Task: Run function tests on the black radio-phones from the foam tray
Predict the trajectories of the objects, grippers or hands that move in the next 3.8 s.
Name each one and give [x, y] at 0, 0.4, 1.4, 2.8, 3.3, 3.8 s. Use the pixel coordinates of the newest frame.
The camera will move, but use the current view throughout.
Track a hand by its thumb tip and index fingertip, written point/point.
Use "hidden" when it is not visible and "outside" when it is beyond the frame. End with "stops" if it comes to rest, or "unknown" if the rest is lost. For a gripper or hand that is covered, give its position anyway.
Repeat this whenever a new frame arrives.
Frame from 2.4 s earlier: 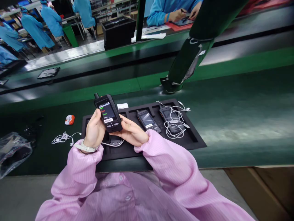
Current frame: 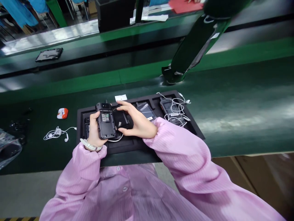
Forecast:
black battery pack: [123, 120] [139, 114] [133, 116] [127, 117] hidden hidden
left hand: [100, 109]/[108, 111] [100, 112]/[111, 104] [96, 112]/[108, 108] [106, 120]/[111, 120] [95, 114]/[104, 110] [93, 115]/[106, 113]
right hand: [118, 131]/[117, 112] [133, 124]/[137, 104] [136, 122]/[134, 104] [108, 122]/[107, 119] [104, 123]/[110, 108] [101, 126]/[108, 108]

